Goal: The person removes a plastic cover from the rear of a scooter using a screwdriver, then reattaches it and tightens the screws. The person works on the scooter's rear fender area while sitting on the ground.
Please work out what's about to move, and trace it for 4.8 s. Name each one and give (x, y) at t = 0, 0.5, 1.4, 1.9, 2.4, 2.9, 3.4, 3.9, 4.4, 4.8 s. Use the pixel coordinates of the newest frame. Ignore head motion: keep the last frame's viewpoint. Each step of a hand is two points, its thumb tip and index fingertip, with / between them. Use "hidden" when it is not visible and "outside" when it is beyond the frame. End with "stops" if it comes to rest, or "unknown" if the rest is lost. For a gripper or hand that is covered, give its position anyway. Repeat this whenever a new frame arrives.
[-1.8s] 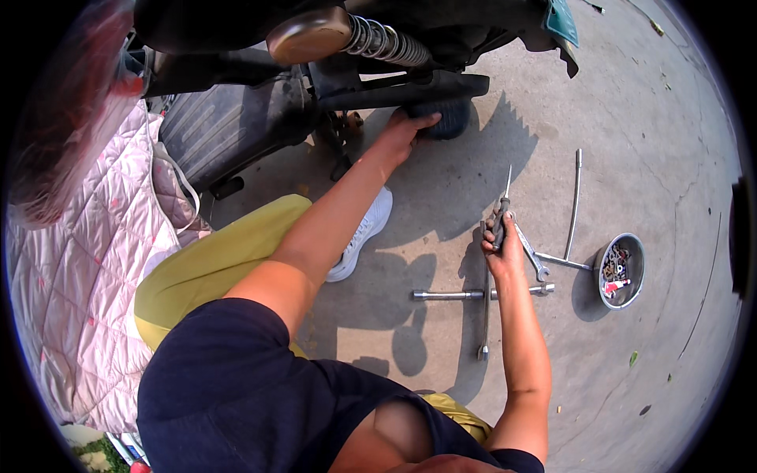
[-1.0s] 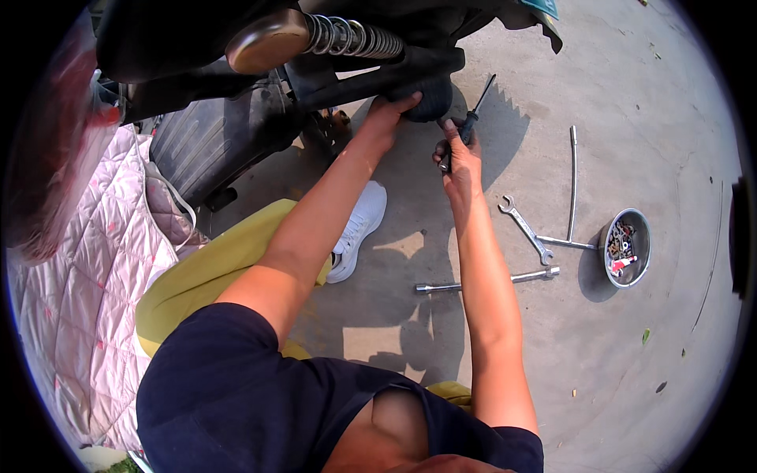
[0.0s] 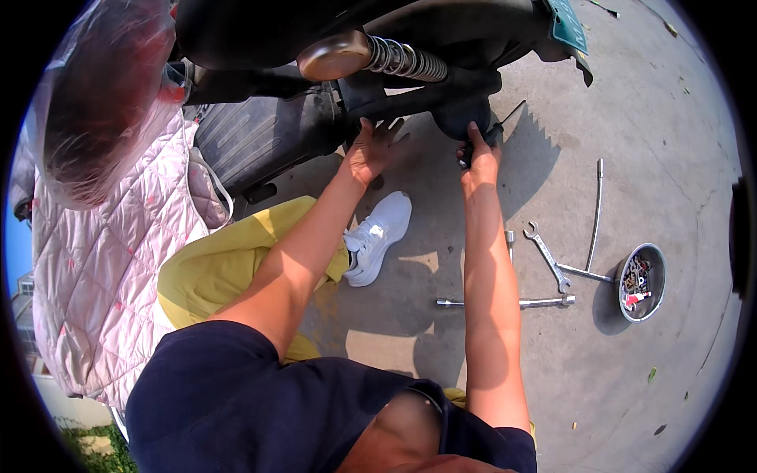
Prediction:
black-handled screwdriver: (496, 130) (498, 129) (496, 126) (493, 125) (472, 194) (466, 196) (468, 196) (468, 197) (478, 199) (459, 197)
left hand: (366, 113)/(393, 107) (372, 100)/(381, 97) (348, 92)/(366, 91) (346, 102)/(374, 89) (450, 118)/(452, 118) (446, 115)/(451, 116) (448, 115)/(452, 117) stops
right hand: (469, 123)/(476, 124) (470, 124)/(478, 125) (467, 123)/(474, 128) (466, 122)/(471, 128) (464, 209)/(472, 204) (461, 213)/(471, 203) (464, 214)/(476, 202) (473, 212)/(471, 201) (478, 228)/(494, 216) (469, 224)/(455, 217)

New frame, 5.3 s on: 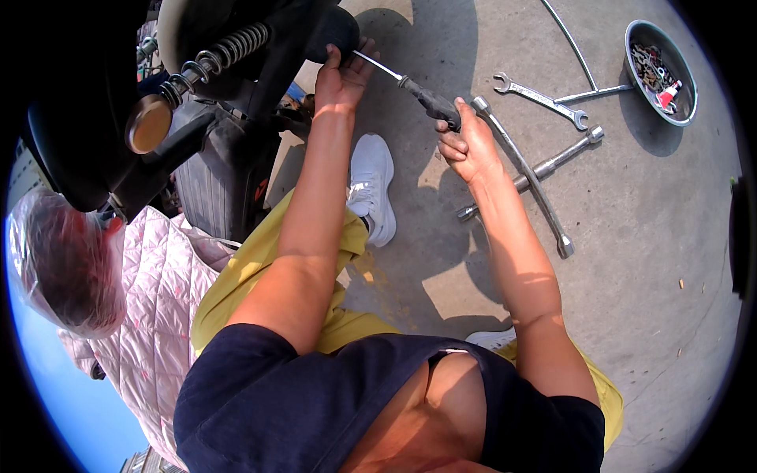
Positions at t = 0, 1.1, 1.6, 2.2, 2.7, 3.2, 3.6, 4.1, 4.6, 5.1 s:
black-handled screwdriver: (412, 88) (405, 92) (409, 90) (408, 91) (415, 104) (544, 134) (644, 286) (659, 312) (619, 270) (602, 289)
dark plastic scooter cover: (304, 38) (303, 39) (304, 38) (302, 40) (312, 50) (407, 47) (556, 191) (554, 215) (597, 203) (573, 223)
left hand: (326, 44)/(349, 40) (326, 45)/(350, 42) (321, 43)/(349, 41) (311, 40)/(316, 33) (325, 51)/(324, 43) (419, 53)/(425, 42) (555, 178)/(554, 152) (546, 205)/(551, 183) (596, 229)/(599, 198) (574, 212)/(576, 192)
right hand: (456, 102)/(438, 113) (424, 105)/(419, 103) (425, 110)/(428, 102) (444, 102)/(425, 110) (432, 119)/(428, 117) (570, 146)/(558, 161) (635, 284)/(636, 269) (656, 316)/(668, 296) (619, 260)/(613, 251) (647, 270)/(611, 242)

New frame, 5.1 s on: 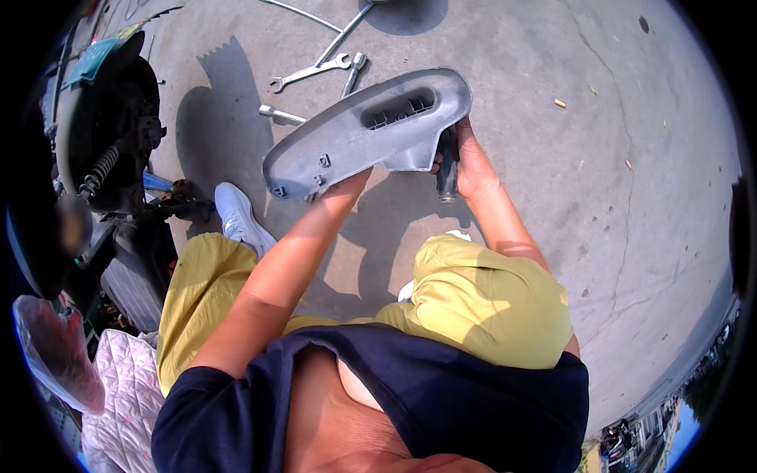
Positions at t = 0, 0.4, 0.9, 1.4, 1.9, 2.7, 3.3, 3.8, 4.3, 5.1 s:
black-handled screwdriver: (448, 160) (472, 165) (472, 135) (503, 103) (487, 123) (439, 128) (440, 127) (448, 130) (443, 124) (446, 124)
dark plastic scooter cover: (373, 132) (387, 157) (400, 155) (405, 151) (414, 141) (418, 142) (421, 145) stops
left hand: (371, 125)/(369, 110) (361, 139)/(368, 128) (383, 149)/(386, 134) (387, 144)/(385, 132) (392, 136)/(386, 122) (398, 136)/(386, 119) (401, 138)/(392, 121) stops
right hand: (468, 107)/(426, 120) (451, 132)/(452, 132) (487, 137)/(473, 127) (497, 123)/(504, 93) (478, 129)/(495, 108) (427, 139)/(445, 117) stops

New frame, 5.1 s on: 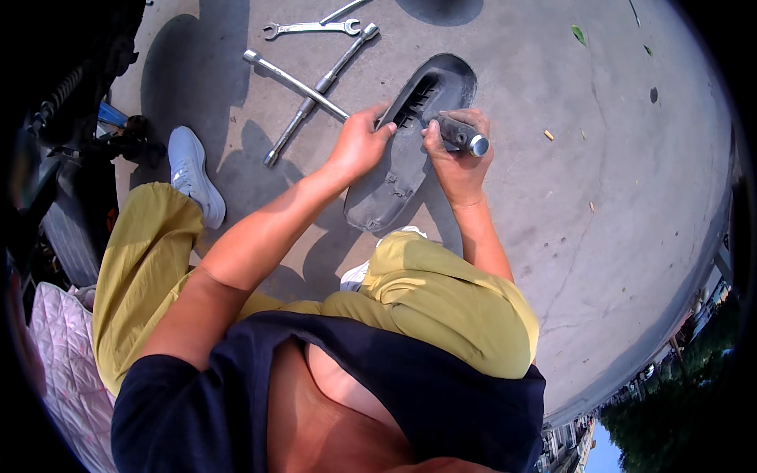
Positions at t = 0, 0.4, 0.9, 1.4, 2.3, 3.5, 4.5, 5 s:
black-handled screwdriver: (448, 128) (492, 139) (457, 129) (405, 119) (461, 113) (437, 111) (403, 125) (401, 128)
dark plastic scooter cover: (409, 142) (402, 136) (384, 133) (329, 101) (294, 120) (276, 101) (330, 86) (325, 88)
left hand: (391, 129)/(385, 108) (380, 123)/(377, 106) (370, 123)/(362, 111) (338, 78)/(346, 76) (309, 87)/(322, 101) (281, 57)/(310, 63) (331, 71)/(344, 71) (330, 75)/(333, 79)
right hand: (429, 133)/(453, 121) (493, 138)/(511, 133) (428, 127)/(442, 121) (387, 128)/(399, 120) (533, 121)/(532, 113) (506, 123)/(496, 120) (433, 138)/(427, 148) (429, 139)/(421, 147)

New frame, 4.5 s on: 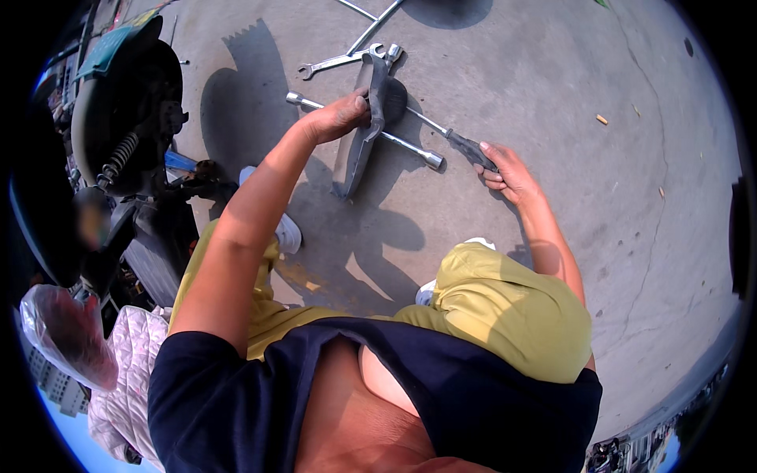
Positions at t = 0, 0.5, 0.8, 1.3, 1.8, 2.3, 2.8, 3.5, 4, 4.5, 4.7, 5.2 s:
black-handled screwdriver: (453, 137) (452, 140) (452, 148) (451, 153) (478, 136) (488, 150) (488, 168) (498, 162) (483, 172) (489, 175) (487, 177) (490, 172)
dark plastic scooter cover: (373, 112) (371, 114) (374, 109) (365, 101) (357, 112) (344, 133) (348, 164) (391, 156) (374, 147) (374, 156) (374, 154) (373, 149)
left hand: (364, 100)/(385, 94) (371, 102)/(377, 104) (382, 95)/(384, 100) (363, 79)/(369, 89) (308, 86)/(363, 87) (295, 102)/(344, 88) (315, 148)/(349, 121) (373, 236)/(408, 173) (393, 161)/(388, 150) (378, 164)/(390, 155) stops
right hand: (484, 145)/(481, 156) (481, 147)/(477, 156) (482, 156)/(476, 167) (481, 163)/(470, 170) (517, 142)/(504, 154) (528, 149)/(520, 155) (535, 165)/(528, 169) (530, 168)/(529, 161) (513, 176)/(509, 171) (521, 185)/(520, 176) (519, 188)/(520, 179) (535, 169)/(528, 170)

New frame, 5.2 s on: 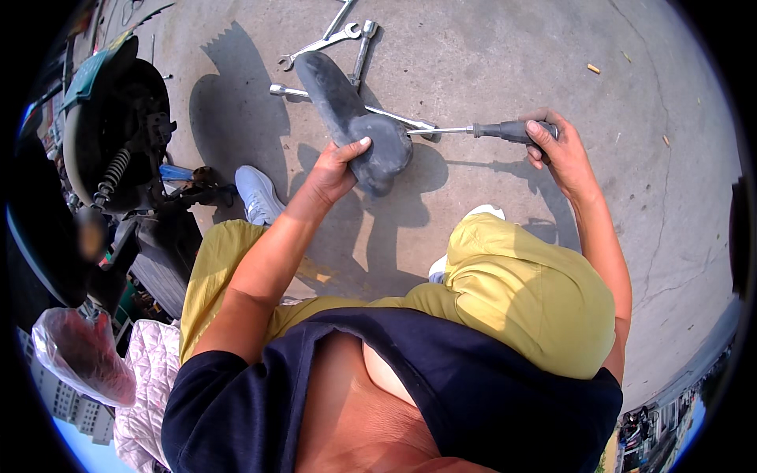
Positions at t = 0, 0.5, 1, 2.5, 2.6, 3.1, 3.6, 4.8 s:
right hand: (529, 120)/(522, 124) (555, 106)/(550, 123) (555, 107)/(549, 126) (549, 109)/(549, 126) (544, 114)/(548, 125) (547, 111)/(546, 125) (546, 110)/(546, 127) (556, 102)/(547, 123)

